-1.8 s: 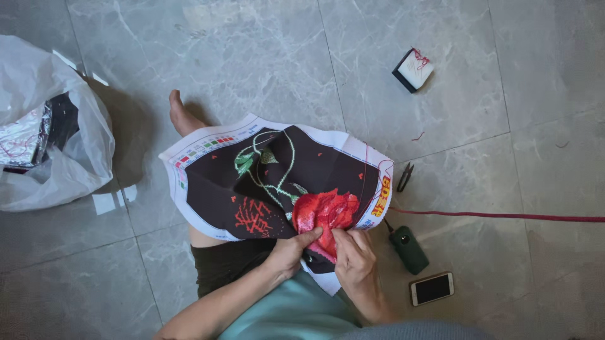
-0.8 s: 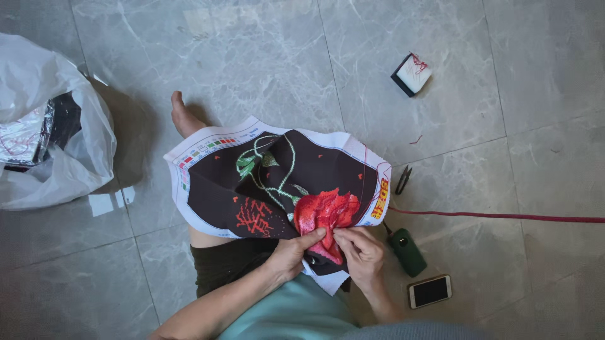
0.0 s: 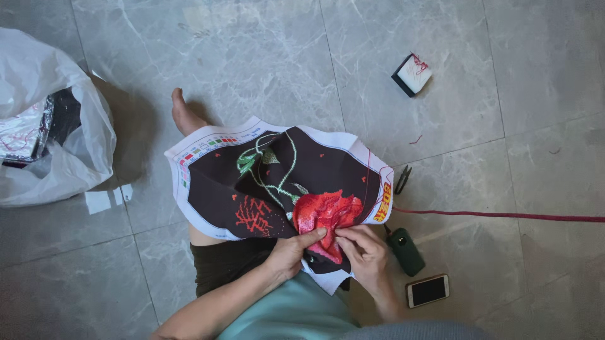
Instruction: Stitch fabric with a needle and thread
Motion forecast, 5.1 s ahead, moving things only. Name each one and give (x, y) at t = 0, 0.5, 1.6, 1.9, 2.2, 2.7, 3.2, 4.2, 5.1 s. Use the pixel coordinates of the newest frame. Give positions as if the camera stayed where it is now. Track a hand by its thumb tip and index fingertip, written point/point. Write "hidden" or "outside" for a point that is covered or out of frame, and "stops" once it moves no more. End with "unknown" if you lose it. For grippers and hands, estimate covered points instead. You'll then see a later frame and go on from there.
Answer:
right hand: (338, 238)/(337, 232) (341, 238)/(336, 231) (339, 239)/(332, 231) (338, 239)/(333, 234) (337, 239)/(332, 235) (338, 237)/(334, 234) (339, 237)/(335, 231) (338, 239)/(335, 235) (356, 232)/(337, 220)

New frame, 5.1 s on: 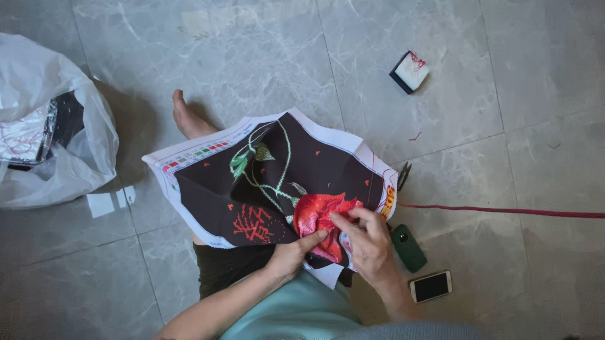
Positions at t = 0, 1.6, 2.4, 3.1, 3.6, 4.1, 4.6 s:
left hand: (325, 230)/(318, 211) (323, 224)/(315, 205) (322, 219)/(316, 206) (324, 221)/(322, 215) (324, 221)/(322, 211) (323, 221)/(324, 216) (324, 224)/(329, 221)
right hand: (356, 227)/(337, 215) outside/(441, 339) (333, 221)/(332, 219) (340, 228)/(333, 220) (340, 230)/(335, 220) (338, 229)/(333, 222) (339, 231)/(333, 225)

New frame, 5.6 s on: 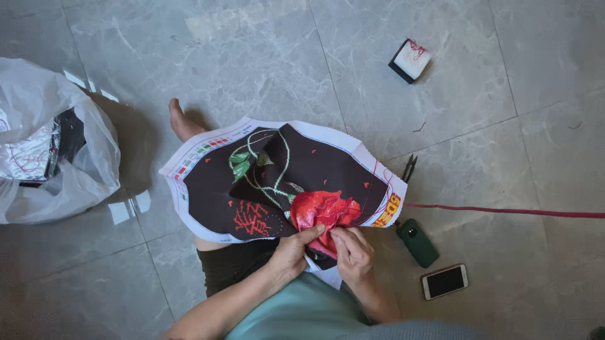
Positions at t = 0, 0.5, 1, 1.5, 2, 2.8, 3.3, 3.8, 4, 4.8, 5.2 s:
needle with red thread: (329, 229) (329, 230) (331, 232) (330, 230) (320, 217) (330, 90) (330, 169) (329, 216) (326, 215) (334, 193) (348, 212)
left hand: (323, 227)/(322, 225) (324, 228)/(328, 226) (324, 229)/(324, 225) (325, 229)/(322, 216) (321, 226)/(315, 210) (320, 227)/(320, 211) (321, 226)/(319, 212) (326, 221)/(318, 205) stops
right hand: (338, 235)/(331, 230) (338, 236)/(332, 231) (333, 238)/(342, 230) (337, 234)/(335, 233) (320, 223)/(323, 226) (342, 55)/(337, 53) outside (333, 220)/(323, 204) (331, 216)/(322, 208) (336, 197)/(334, 193) (349, 223)/(347, 213)

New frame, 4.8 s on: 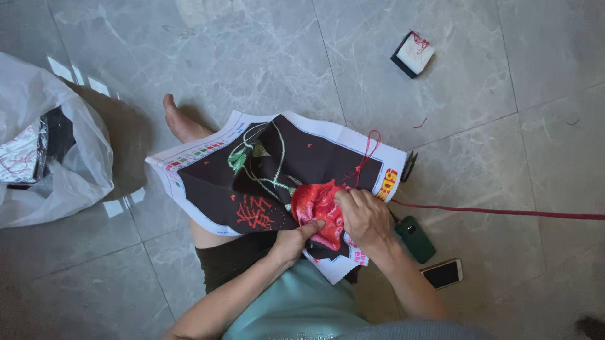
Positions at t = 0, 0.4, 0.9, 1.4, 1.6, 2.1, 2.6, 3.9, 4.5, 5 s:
needle with red thread: (337, 195) (351, 217) (337, 232) stops
left hand: (329, 223)/(318, 209) (325, 224)/(317, 208) (325, 229)/(317, 210) (325, 228)/(320, 211) (325, 228)/(317, 209) (325, 229)/(321, 214) (328, 229)/(324, 217) (327, 228)/(325, 221) (327, 230)/(327, 217) (328, 229)/(324, 213)
right hand: (339, 200)/(336, 196) (352, 227)/(350, 217) (344, 240)/(339, 233) (344, 241)/(339, 231) (344, 241)/(338, 231) (348, 239)/(339, 229) (351, 239)/(340, 227) (346, 237)/(337, 229) stops

